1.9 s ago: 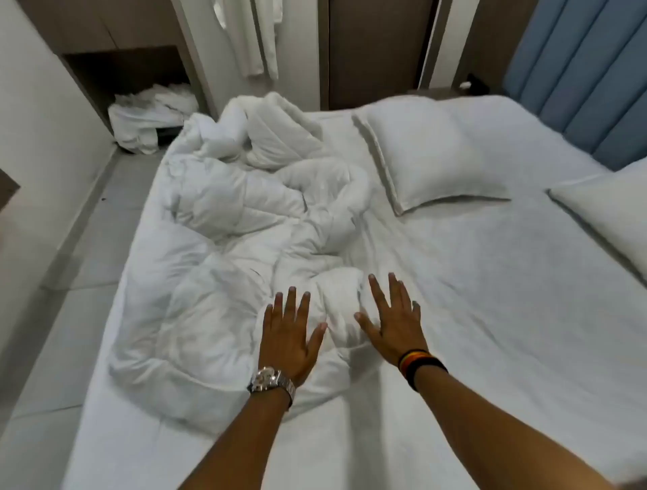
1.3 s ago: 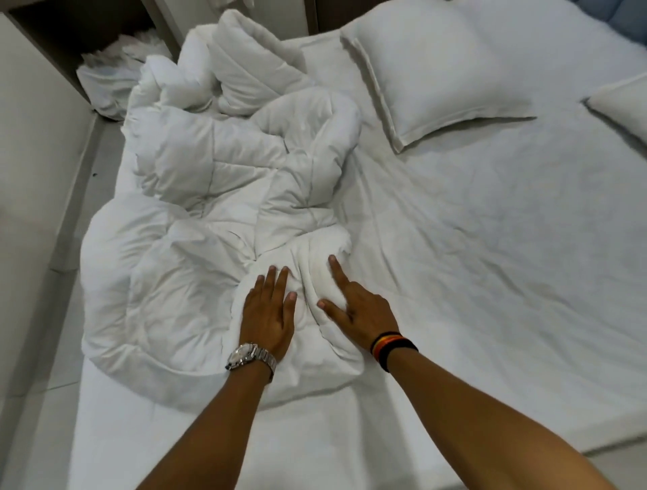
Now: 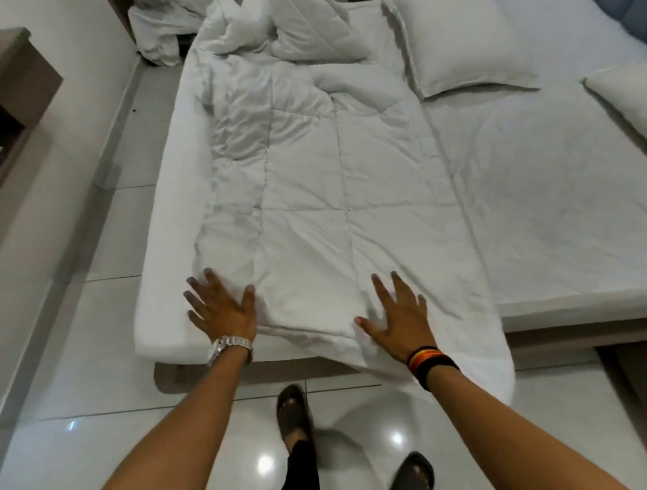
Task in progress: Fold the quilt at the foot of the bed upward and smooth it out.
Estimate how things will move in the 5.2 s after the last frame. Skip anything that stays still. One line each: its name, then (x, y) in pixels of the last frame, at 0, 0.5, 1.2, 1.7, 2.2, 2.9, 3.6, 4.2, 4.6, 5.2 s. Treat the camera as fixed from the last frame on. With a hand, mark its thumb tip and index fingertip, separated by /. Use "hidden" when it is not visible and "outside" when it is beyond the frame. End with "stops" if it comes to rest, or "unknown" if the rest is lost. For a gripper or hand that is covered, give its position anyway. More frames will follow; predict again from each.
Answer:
white quilt: (329, 192) (309, 180) (285, 203) (283, 175) (276, 157) (248, 154) (250, 90) (237, 46) (250, 52) (233, 11)
left hand: (253, 285)/(207, 271) (253, 255)/(215, 238) (182, 385)/(156, 363) (207, 240)/(183, 234) (174, 235)/(144, 232) (184, 176)/(170, 181) (217, 69)/(200, 99) (196, 44)/(172, 26) (213, 68)/(212, 49) outside/(216, 12)
right hand: (358, 317)/(377, 273) (276, 272)/(295, 241) (254, 361)/(267, 318) (244, 272)/(260, 242) (226, 252)/(248, 227) (196, 214)/(220, 200) (211, 116)/(232, 107) (207, 66)/(226, 58) (226, 72)/(246, 69) outside

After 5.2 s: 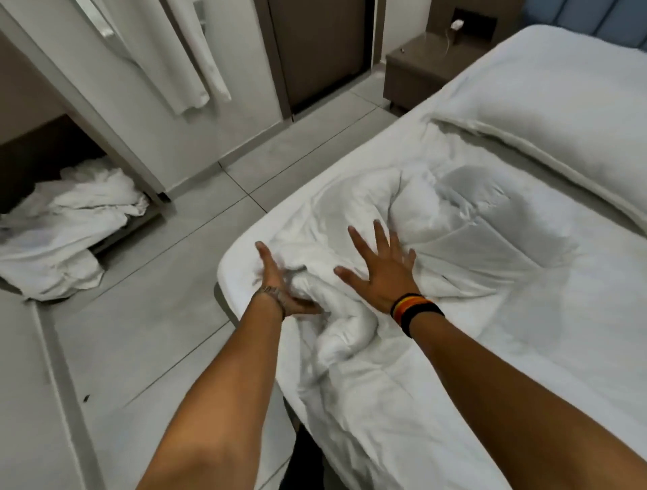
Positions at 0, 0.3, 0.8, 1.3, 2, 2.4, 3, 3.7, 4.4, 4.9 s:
white quilt: (465, 313) (417, 281) (363, 237) (338, 213) (332, 206) (355, 204) (391, 205) (353, 219) (348, 227) (337, 224)
left hand: (260, 240)/(309, 276) (287, 224)/(264, 233) (202, 241)/(164, 243) (275, 171)/(263, 176) (262, 154)/(251, 126) (334, 147)/(336, 134) (362, 140)/(375, 125) (261, 231)/(283, 237) (318, 159)/(326, 152) (341, 173)/(339, 192)
right hand: (339, 268)/(352, 227) (300, 270)/(323, 239) (244, 262)/(272, 244) (277, 198)/(302, 185) (280, 194)/(307, 187) (317, 170)/(343, 167) (321, 165)/(343, 170) (241, 247)/(217, 286) (217, 235)/(200, 249) (234, 250)/(246, 263)

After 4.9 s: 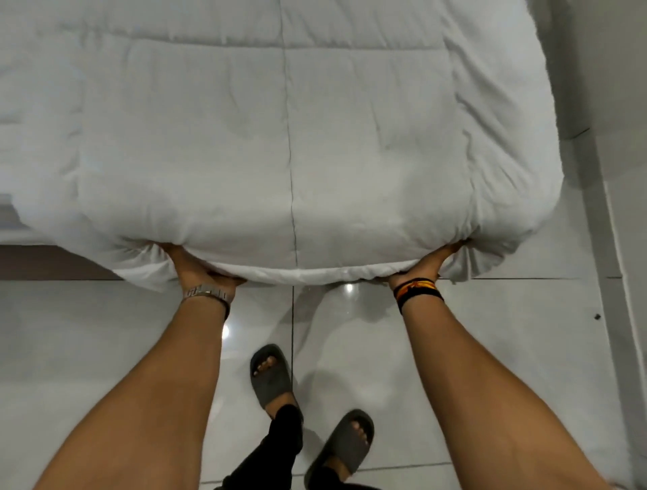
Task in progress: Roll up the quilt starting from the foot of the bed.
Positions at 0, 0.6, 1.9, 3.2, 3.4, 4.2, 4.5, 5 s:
white quilt: (288, 121) (301, 64) outside outside outside outside outside outside
left hand: (168, 231)/(204, 231) (151, 283)/(134, 342) outside/(74, 14) outside unknown
right hand: (459, 231)/(429, 241) (456, 280)/(498, 325) outside/(545, 23) (479, 153)/outside outside outside outside (466, 127)/(609, 163)

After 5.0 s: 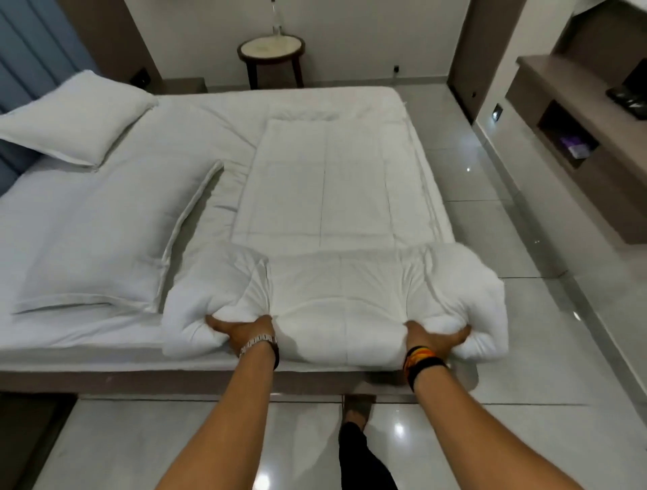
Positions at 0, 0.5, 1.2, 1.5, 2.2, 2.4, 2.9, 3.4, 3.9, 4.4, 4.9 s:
white quilt: (334, 268) (338, 205) (343, 194) (341, 199) (340, 218) (338, 199) (349, 184) (345, 182) (342, 196) (337, 242) (341, 228)
left hand: (271, 317)/(207, 320) (273, 209)/(246, 192) (281, 216)/(246, 244) (276, 226)/(240, 251) (265, 213)/(220, 199) (297, 182)/(284, 166) (308, 175)/(304, 164) (310, 196)/(267, 210) (302, 222)/(260, 218) (292, 263)/(268, 243) (308, 213)/(292, 199)
right hand: (407, 320)/(467, 329) (407, 219)/(443, 206) (386, 221)/(431, 241) (392, 224)/(436, 232) (425, 198)/(482, 200) (406, 206)/(430, 201) (387, 203)/(425, 212) (375, 192)/(418, 201) (379, 205)/(416, 204) (390, 254)/(415, 237) (360, 219)/(363, 203)

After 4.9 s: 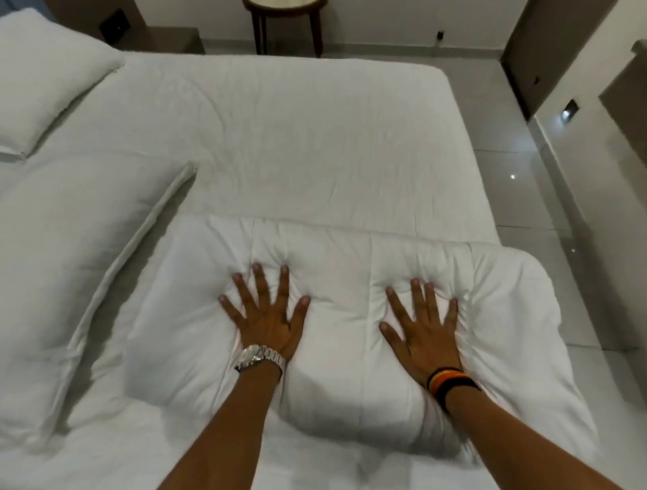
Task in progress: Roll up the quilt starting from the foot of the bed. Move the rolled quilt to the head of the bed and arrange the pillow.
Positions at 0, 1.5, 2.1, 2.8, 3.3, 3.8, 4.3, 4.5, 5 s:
white quilt: (354, 338) (321, 346) outside outside outside outside outside stops
white pillow: (71, 273) (71, 273) (71, 273) (71, 273) (71, 273) (71, 273) (126, 287) (98, 278) outside
left hand: (302, 302)/(279, 272) (334, 376)/(247, 400) outside outside outside outside outside outside outside
right hand: (386, 325)/(395, 291) (341, 276)/(331, 230) (73, 173)/(117, 128) outside outside outside outside/(80, 267) outside/(16, 238) outside

